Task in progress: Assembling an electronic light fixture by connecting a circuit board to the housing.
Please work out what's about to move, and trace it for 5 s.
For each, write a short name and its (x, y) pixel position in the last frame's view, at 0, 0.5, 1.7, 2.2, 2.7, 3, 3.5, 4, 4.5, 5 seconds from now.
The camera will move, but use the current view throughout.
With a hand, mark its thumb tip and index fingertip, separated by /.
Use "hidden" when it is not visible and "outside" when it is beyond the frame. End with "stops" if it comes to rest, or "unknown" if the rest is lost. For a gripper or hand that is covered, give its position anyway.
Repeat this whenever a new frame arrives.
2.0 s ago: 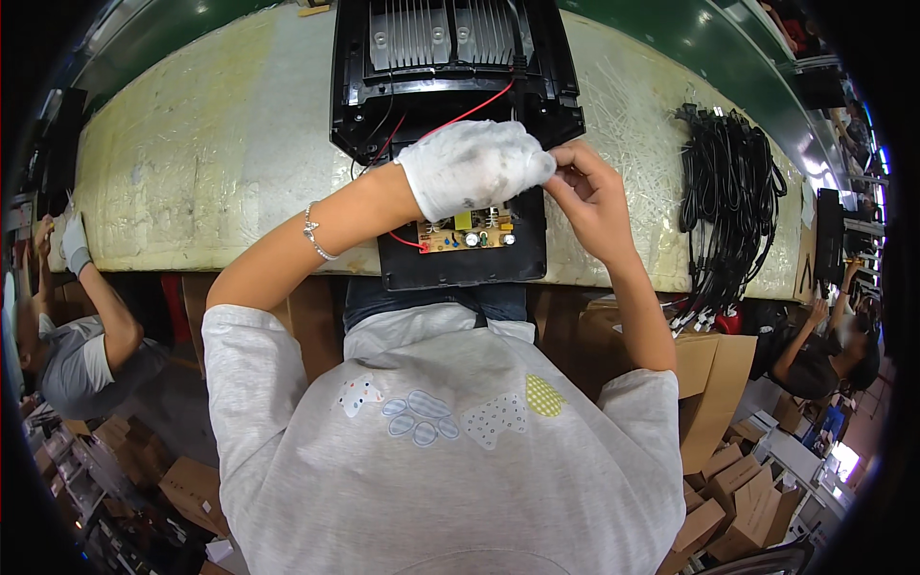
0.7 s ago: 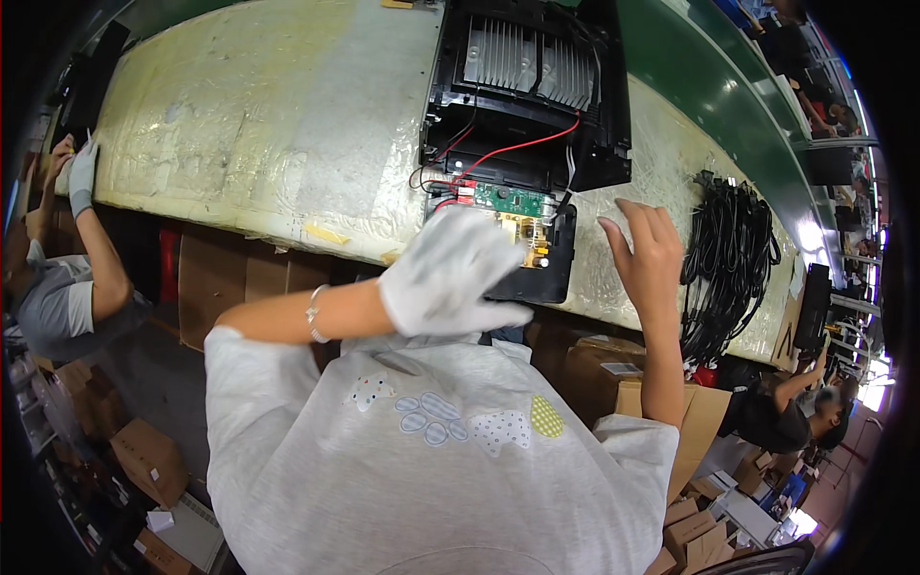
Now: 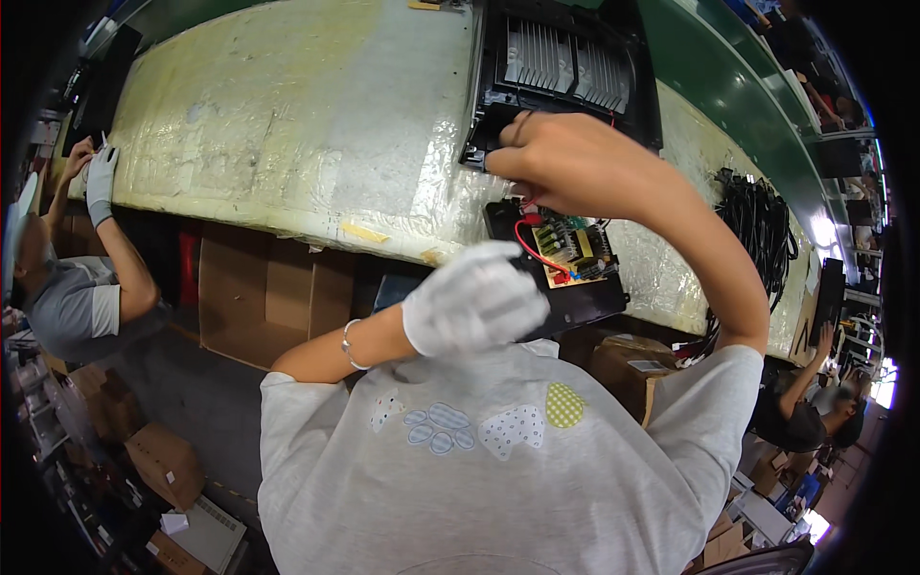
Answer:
black fixture housing with heat sink: (565, 75) (565, 75) (565, 75) (565, 75) (565, 75) (565, 75) (565, 75) (565, 75) (573, 84) outside
black cover with circuit board: (563, 262) (584, 247) (587, 214) (589, 212) (581, 201) (586, 208) (586, 210) (662, 113) (646, 8) outside
left hand: (507, 323)/(531, 310) (532, 262)/(529, 218) (551, 221)/(543, 179) (554, 224)/(545, 180) (545, 224)/(545, 182) (540, 225)/(544, 193) (546, 235)/(544, 197) (528, 69)/(508, 42) (539, 91)/(525, 27) outside
right hand: (528, 186)/(528, 173) (575, 193)/(562, 164) (594, 179)/(576, 154) (589, 201)/(575, 187) (588, 188)/(570, 168) (593, 212)/(572, 190) (594, 230)/(613, 171) (676, 77)/(702, 73) (661, 117)/(663, 86) (630, 45)/(640, 44)

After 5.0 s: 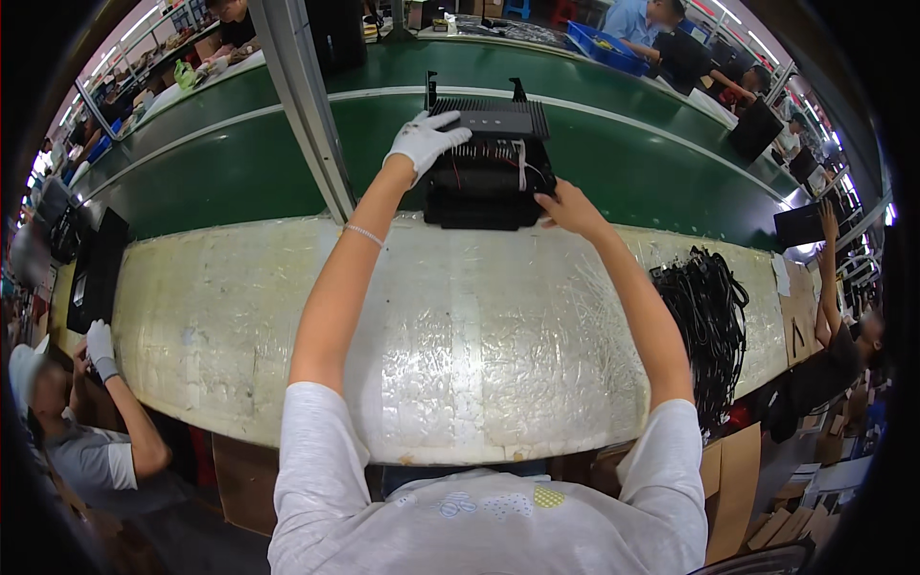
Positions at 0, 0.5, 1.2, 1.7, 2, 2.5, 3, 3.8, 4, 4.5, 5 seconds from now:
black fixture housing with heat sink: (486, 170) (490, 143) (490, 143) (490, 143) (490, 143) (490, 143) (490, 143) hidden hidden hidden hidden
black fixture housing with heat sink: (98, 270) (98, 270) (98, 270) (98, 270) (98, 270) (98, 270) (98, 270) (199, 291) (215, 289) (290, 352) (457, 300)
black cover with circuit board: hidden hidden hidden hidden hidden hidden hidden (150, 276) (174, 276) (308, 385) (452, 272)
left hand: (466, 136)/(454, 118) (453, 230)/(436, 204) (452, 239)/(438, 212) (426, 241)/(419, 205) (422, 237)/(423, 206) (423, 239)/(427, 206) (428, 236)/(428, 204) (127, 307)/(111, 321) (144, 297)/(143, 314) (241, 397)/(235, 383) (397, 256)/(373, 243)
right hand: (534, 197)/(544, 188) (463, 232)/(464, 216) (476, 238)/(471, 217) (479, 245)/(472, 222) (481, 240)/(468, 217) (478, 248)/(463, 219) (478, 241)/(469, 216) (281, 312)/(272, 266) (248, 282)/(244, 257) (415, 402)/(395, 365) (539, 379)/(539, 327)

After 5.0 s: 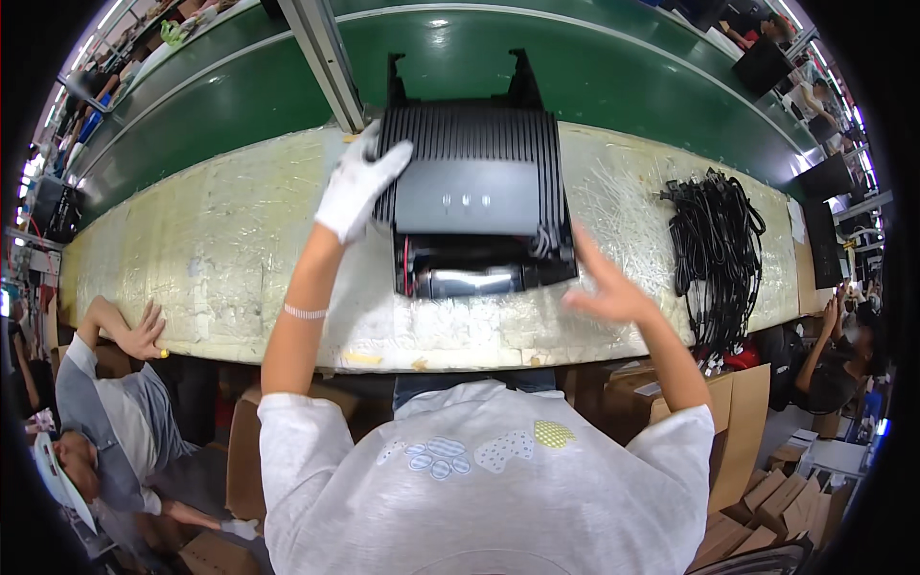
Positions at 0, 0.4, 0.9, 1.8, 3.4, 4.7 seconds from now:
black fixture housing with heat sink: (474, 194) (489, 174) stops
black cover with circuit board: (467, 172) (503, 208) (492, 327) (513, 322) stops
bundled black power cord: hidden hidden (719, 281) (584, 209) (541, 180) (542, 183)
white zip tie: hidden hidden hidden hidden (609, 242) (563, 260)
left hand: (411, 149)/(385, 143) (436, 205)/(424, 170) (449, 391)/(441, 351) (581, 189)/(625, 188) (531, 138)/(512, 115) (534, 254)/(531, 248)
right hand: (559, 280)/(558, 227) (592, 232)/(594, 193) (717, 256)/(730, 249) (642, 258)/(616, 218) (604, 251)/(604, 243) (572, 267)/(575, 260)

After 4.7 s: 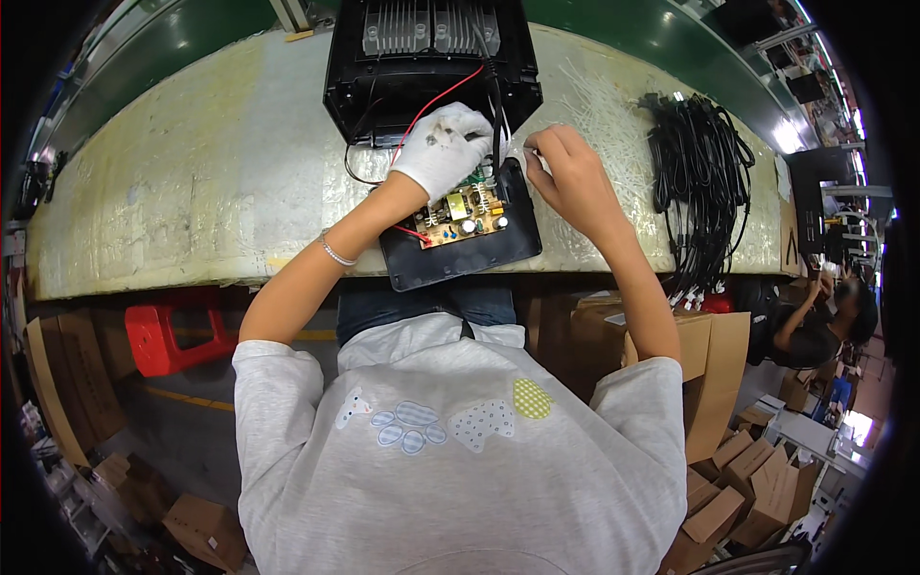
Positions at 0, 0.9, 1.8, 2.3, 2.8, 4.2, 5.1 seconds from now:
black cover with circuit board: (460, 226) (460, 226) (460, 226) (460, 226) (460, 226) (474, 185) (459, 171)
white zip tie: (520, 149) (518, 138) (524, 141) (529, 130) (502, 142) hidden hidden
left hand: (486, 145)/(483, 140) (489, 156)/(509, 143) (500, 148)/(509, 140) (524, 141)/(493, 126) (430, 287)/(422, 271) (429, 189)/(409, 158) (418, 178)/(407, 149)
right hand: (531, 159)/(534, 149) (520, 155)/(520, 147) (529, 154)/(530, 152) (534, 149)/(540, 150) (522, 157)/(510, 130) (443, 126)/(427, 96) (449, 113)/(429, 92)

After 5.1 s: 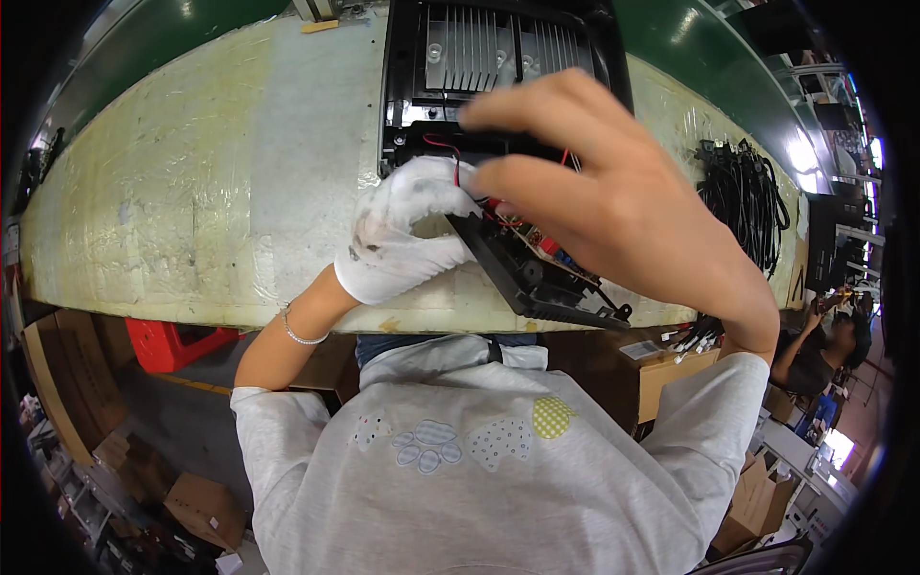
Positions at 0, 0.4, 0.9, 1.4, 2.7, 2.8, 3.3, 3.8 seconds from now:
black fixture housing with heat sink: (503, 69) (503, 69) (503, 69) (503, 69) (493, 88) (492, 83) outside outside
black cover with circuit board: (535, 266) (537, 267) (530, 264) (533, 260) (507, 54) (509, 49) outside outside
left hand: (475, 245)/(468, 215) (480, 255)/(471, 227) (477, 254)/(478, 216) (470, 249)/(477, 231) (417, 120)/(413, 7) (421, 119)/(414, 8) outside outside
right hand: (539, 204)/(521, 177) (543, 224)/(531, 205) (536, 218)/(516, 205) (544, 210)/(526, 195) (576, 191)/(556, 152) (600, 196)/(587, 148) (577, 46)/(593, 13) (563, 28)/(570, 39)

